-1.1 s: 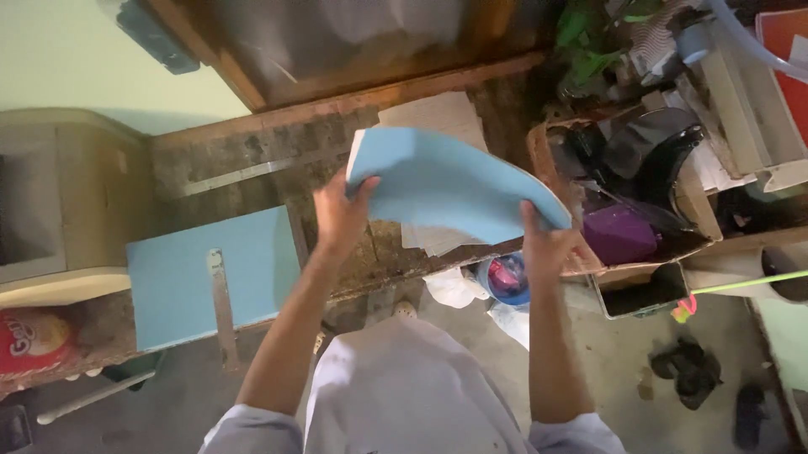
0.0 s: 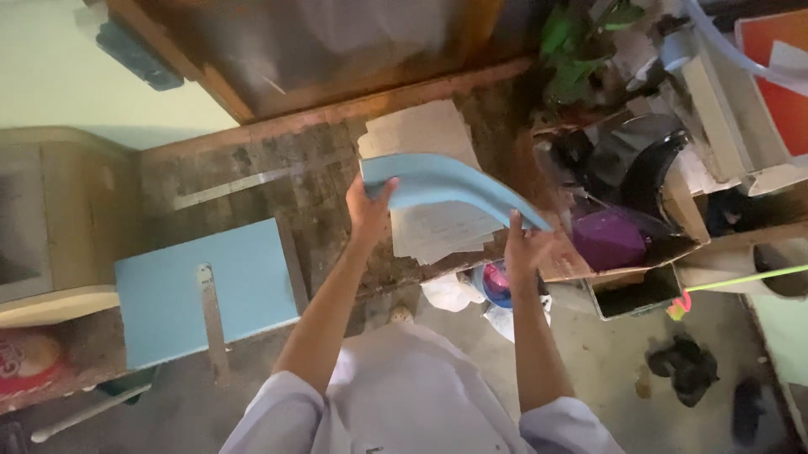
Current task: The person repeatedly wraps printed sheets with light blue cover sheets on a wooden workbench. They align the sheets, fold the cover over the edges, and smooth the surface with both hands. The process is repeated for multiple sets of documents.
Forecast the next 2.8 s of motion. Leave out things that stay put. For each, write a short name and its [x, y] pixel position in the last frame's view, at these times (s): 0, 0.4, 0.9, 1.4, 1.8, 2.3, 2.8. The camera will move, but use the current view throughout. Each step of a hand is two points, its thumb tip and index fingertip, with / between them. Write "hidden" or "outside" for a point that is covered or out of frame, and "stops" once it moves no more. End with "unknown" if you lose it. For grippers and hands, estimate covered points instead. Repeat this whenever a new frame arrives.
light blue covered document set: [451, 182] [451, 192] [452, 194] [291, 251] [213, 279] stops
left hand: [397, 179]/[383, 181] [400, 181]/[380, 177] [379, 189]/[363, 190] [215, 266]/[191, 265] [136, 296]/[117, 300] [143, 296]/[117, 292] [143, 311]/[127, 300]
right hand: [510, 213]/[532, 206] [504, 220]/[539, 213] [496, 199]/[532, 206] [350, 228]/[356, 216] [261, 260]/[276, 249] [265, 264]/[287, 251] [261, 263]/[282, 252]

